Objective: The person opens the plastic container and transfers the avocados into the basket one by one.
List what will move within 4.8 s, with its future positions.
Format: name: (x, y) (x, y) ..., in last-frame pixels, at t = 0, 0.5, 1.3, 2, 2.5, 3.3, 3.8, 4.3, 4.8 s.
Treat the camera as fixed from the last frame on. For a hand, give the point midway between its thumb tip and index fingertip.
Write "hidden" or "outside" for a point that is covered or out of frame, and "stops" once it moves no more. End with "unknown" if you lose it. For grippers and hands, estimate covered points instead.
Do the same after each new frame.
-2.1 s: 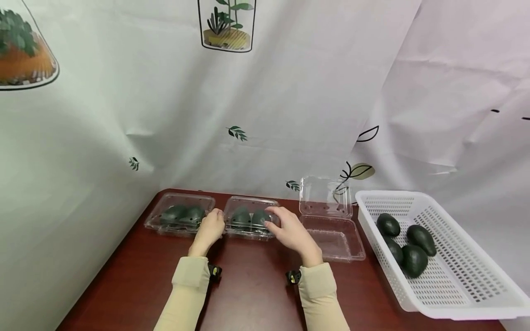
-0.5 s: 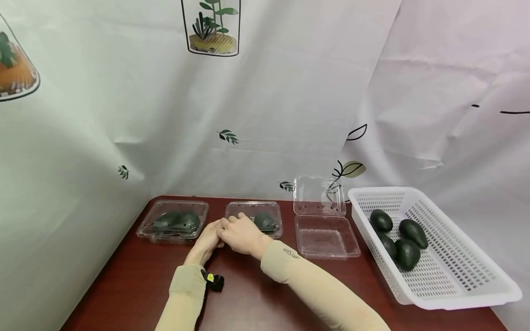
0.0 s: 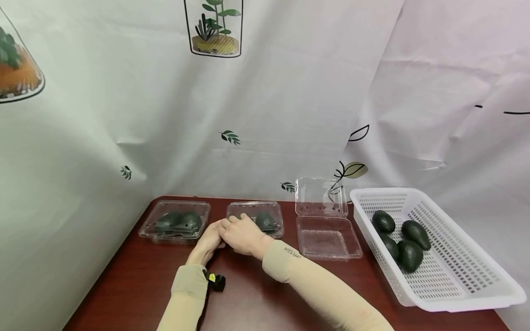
right hand: (221, 237) (222, 234) (224, 227) (245, 236) (265, 235) (267, 225) (266, 215) (265, 202) (265, 180)

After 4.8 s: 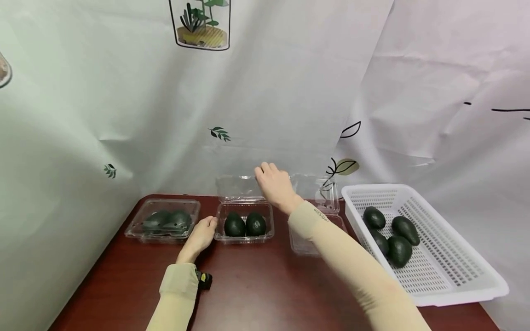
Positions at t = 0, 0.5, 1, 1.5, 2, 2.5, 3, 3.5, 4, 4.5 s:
dark green avocado: (234, 224) (234, 224) (234, 224) (234, 224) (234, 224) (234, 224) (231, 226) (230, 222) (229, 218) (229, 208)
right hand: (256, 178) (255, 169) (253, 170) (245, 174) (235, 189) (224, 208) (222, 220) (222, 227) (221, 222) (223, 210)

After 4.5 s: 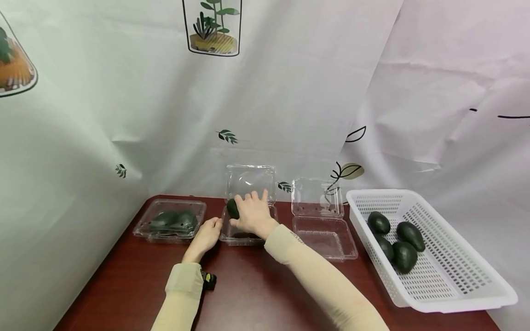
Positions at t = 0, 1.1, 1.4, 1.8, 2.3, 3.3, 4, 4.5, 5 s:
dark green avocado: (235, 209) (299, 176) (323, 177) (346, 176) (371, 183) (390, 205) (391, 218) (396, 222) (396, 222)
right hand: (228, 211) (292, 179) (316, 178) (340, 176) (365, 183) (387, 205) (390, 218) (389, 201) (376, 178)

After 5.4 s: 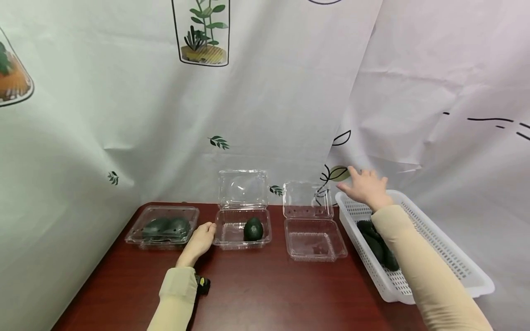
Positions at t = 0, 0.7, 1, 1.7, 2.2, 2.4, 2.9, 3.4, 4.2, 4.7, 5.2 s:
dark green avocado: (253, 230) (253, 230) (253, 230) (253, 230) (249, 229) (249, 229) (251, 228) (251, 218) (295, 191) (348, 182) (387, 195)
right hand: (341, 175) (296, 187) (266, 195) (238, 216) (241, 231) (242, 232) (245, 237) (245, 224) (289, 195) (344, 186) (385, 199)

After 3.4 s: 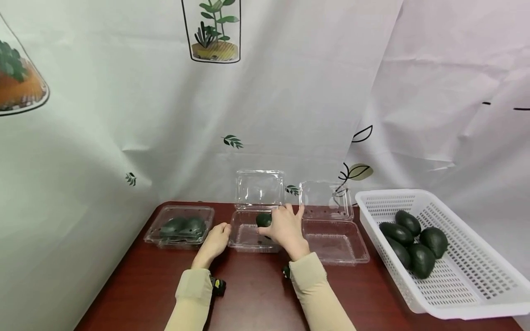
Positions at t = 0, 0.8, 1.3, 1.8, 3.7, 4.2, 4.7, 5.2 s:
dark green avocado: (266, 220) (312, 193) (370, 183) (416, 197) hidden hidden (460, 275) (460, 275)
right hand: (260, 226) (305, 196) (365, 186) (412, 201) unknown

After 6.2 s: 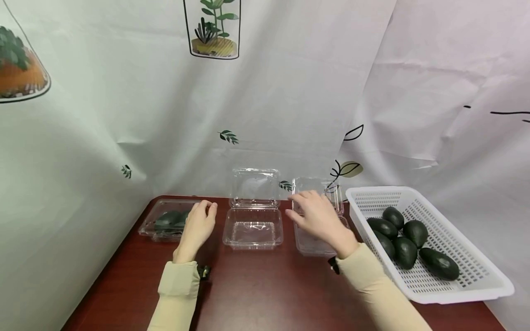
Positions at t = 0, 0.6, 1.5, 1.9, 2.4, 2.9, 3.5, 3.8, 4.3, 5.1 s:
left hand: (209, 208) (187, 211) (178, 219) (179, 225) (185, 232) (188, 237) (191, 236) (192, 234) (190, 233) (137, 229)
right hand: (284, 206) (228, 216) (189, 228) (192, 230) (192, 235) (188, 238) (191, 238) (192, 240) (195, 241) (190, 242)

